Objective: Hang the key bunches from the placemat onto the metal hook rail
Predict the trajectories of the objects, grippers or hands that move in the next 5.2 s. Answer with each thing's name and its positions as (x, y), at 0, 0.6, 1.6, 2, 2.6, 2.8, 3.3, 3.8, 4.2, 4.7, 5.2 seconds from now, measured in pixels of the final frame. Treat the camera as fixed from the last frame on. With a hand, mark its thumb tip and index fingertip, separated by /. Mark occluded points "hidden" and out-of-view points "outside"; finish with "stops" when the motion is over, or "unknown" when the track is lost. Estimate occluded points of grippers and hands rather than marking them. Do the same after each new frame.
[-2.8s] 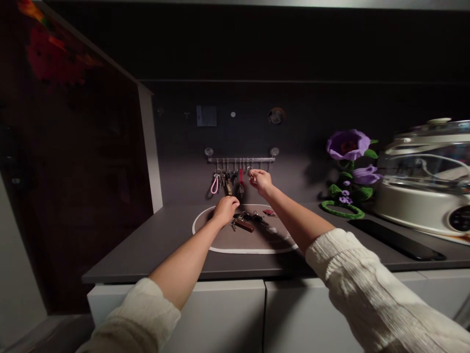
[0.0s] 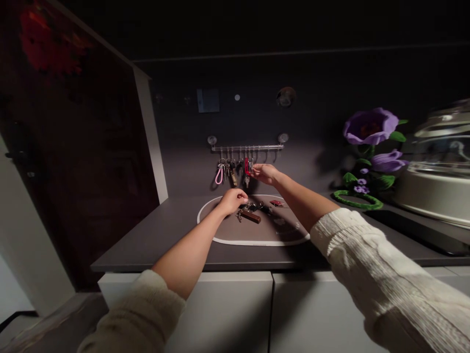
small silver key bunch: (253, 206) (253, 206) hidden hidden (245, 208) (246, 206) (250, 199) (251, 196) (249, 195) (251, 181) (255, 165)
key bunch with brown leather fob: (250, 216) (250, 216) (237, 217) (233, 216) stops
left hand: (247, 200)/(248, 199) (249, 202)/(251, 200) (246, 213)/(246, 202) (237, 211)/(238, 202) (235, 209)/(238, 202) (235, 207)/(239, 201) (238, 199)/(246, 192) (250, 189)/(250, 190) (248, 187)/(249, 187) (243, 185)/(245, 186) (241, 188)/(244, 190)
right hand: (253, 168)/(254, 166) (254, 171)/(254, 168) (253, 186)/(255, 182) (248, 200)/(249, 197) (246, 208)/(248, 209) (247, 205)/(249, 205) (250, 194)/(251, 196) (251, 189)/(251, 191) (250, 189)/(251, 191) (251, 174)/(256, 179) (255, 156)/(257, 157)

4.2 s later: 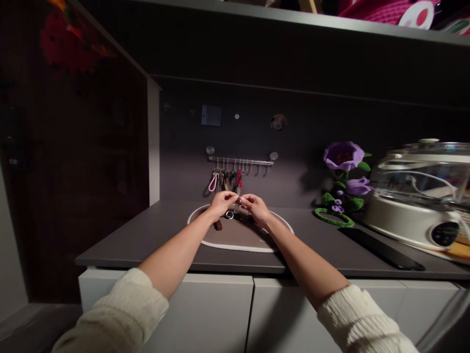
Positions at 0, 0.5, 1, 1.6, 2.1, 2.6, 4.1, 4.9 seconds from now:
small silver key bunch: (239, 204) (241, 191) (247, 177) stops
key bunch with brown leather fob: (219, 224) (219, 224) (219, 224) (219, 224) (219, 224) (219, 224) (219, 220) (224, 212)
left hand: (239, 196)/(239, 197) (234, 194)/(236, 195) (232, 197)/(234, 199) (231, 197)/(233, 199) (228, 196)/(230, 197) (226, 198)/(228, 199) (231, 205)/(230, 207) (226, 186)/(229, 188)
right hand: (240, 198)/(241, 200) (242, 184)/(246, 190) (248, 169)/(249, 170) (248, 170)/(249, 170) (248, 174)/(247, 173) (248, 177)/(246, 177) (237, 204)/(237, 202) (237, 195)/(237, 191)

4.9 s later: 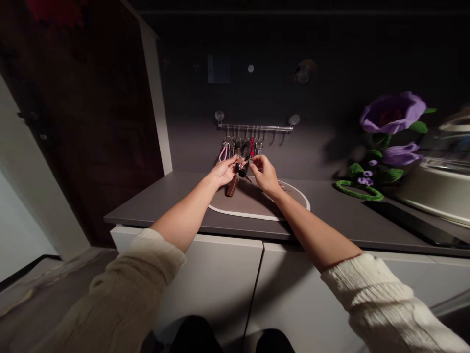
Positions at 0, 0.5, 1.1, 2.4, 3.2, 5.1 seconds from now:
key bunch with brown leather fob: (235, 180) (243, 180) (250, 177) (267, 170) (273, 152) (265, 157)
left hand: (238, 156)/(242, 158) (239, 149)/(251, 154) (243, 150)/(258, 154) (251, 165)/(249, 169) (251, 173)/(252, 178) (251, 175)/(251, 179)
right hand: (250, 165)/(250, 161) (247, 165)/(245, 160) (255, 161)/(254, 159) (270, 150)/(271, 153) (274, 137)/(276, 138) (271, 148)/(273, 147)

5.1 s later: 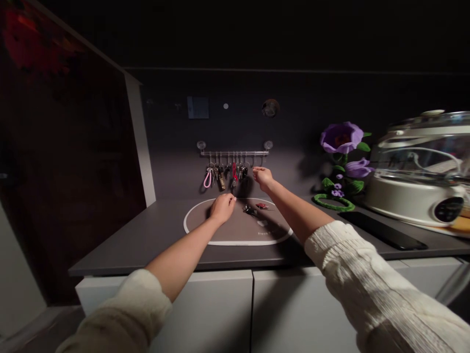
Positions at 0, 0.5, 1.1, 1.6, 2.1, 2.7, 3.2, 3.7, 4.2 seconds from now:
black-headed key bunch: (250, 210) (250, 210) (250, 210) (248, 211) (246, 212) (248, 210) (253, 206) (259, 176) (256, 172)
left hand: (235, 198)/(236, 201) (242, 207)/(243, 208) (243, 210)/(244, 213) (238, 205)/(243, 207) (236, 201)/(241, 203) (240, 199)/(243, 201) (244, 201)/(244, 202) stops
right hand: (251, 170)/(252, 169) (254, 195)/(252, 193) (252, 205)/(250, 204) (250, 205)/(249, 204) (246, 206)/(246, 205) (248, 200)/(249, 202) (253, 191)/(256, 193) (259, 166)/(259, 168) (259, 160)/(260, 161)

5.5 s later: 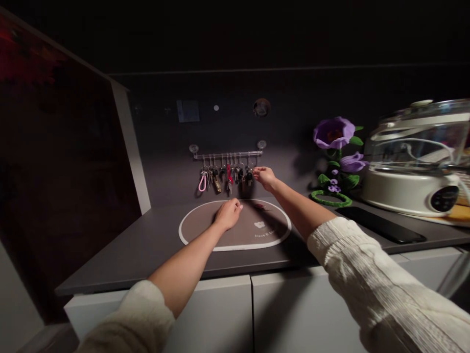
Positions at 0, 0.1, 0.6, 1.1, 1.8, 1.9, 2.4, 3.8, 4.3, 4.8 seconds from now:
small key bunch with red tag: (258, 206) (258, 206) (258, 206) (259, 207) (258, 206) (258, 205) (261, 203) (264, 166) (263, 168) (257, 172)
right hand: (253, 172)/(254, 170) (253, 175)/(254, 174) (256, 202)/(257, 201) (258, 209)/(259, 207) (256, 205)/(257, 207) (256, 204)/(257, 206) (258, 196)/(260, 196) (263, 159)/(264, 159) (261, 162)/(262, 161) (261, 171)/(262, 170)

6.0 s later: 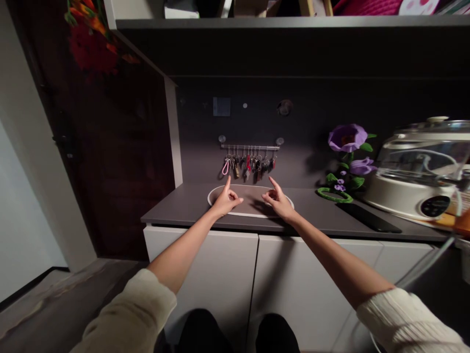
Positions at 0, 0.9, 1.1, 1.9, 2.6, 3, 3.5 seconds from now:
key bunch with pink loop: (225, 168) (232, 169) (234, 168) (240, 164) (240, 161) (241, 159) (217, 192)
key bunch with tan fob: (236, 170) (236, 170) (240, 169) (245, 167) (248, 165) (250, 164) (231, 197)
key bunch with red strap: (248, 166) (248, 166) (248, 166) (250, 164) (247, 188) stops
key bunch with brown leather fob: (258, 171) (258, 171) (258, 170) (260, 170) (262, 152) (259, 172) (259, 198)
black-headed key bunch: (264, 166) (264, 166) (263, 167) (264, 164) (269, 147) (265, 164) hidden
small key bunch with red tag: (271, 165) (269, 164) (268, 163) (267, 161) hidden hidden (276, 182)
left hand: (242, 199)/(229, 176) (240, 158)/(236, 160) (239, 157)/(238, 160) (237, 152)/(241, 157) unknown
right hand: (264, 194)/(270, 177) (268, 156)/(269, 161) (268, 156)/(267, 161) (272, 154)/(262, 155) (270, 143)/(263, 140) (268, 154)/(262, 154) (270, 178)/(270, 187)

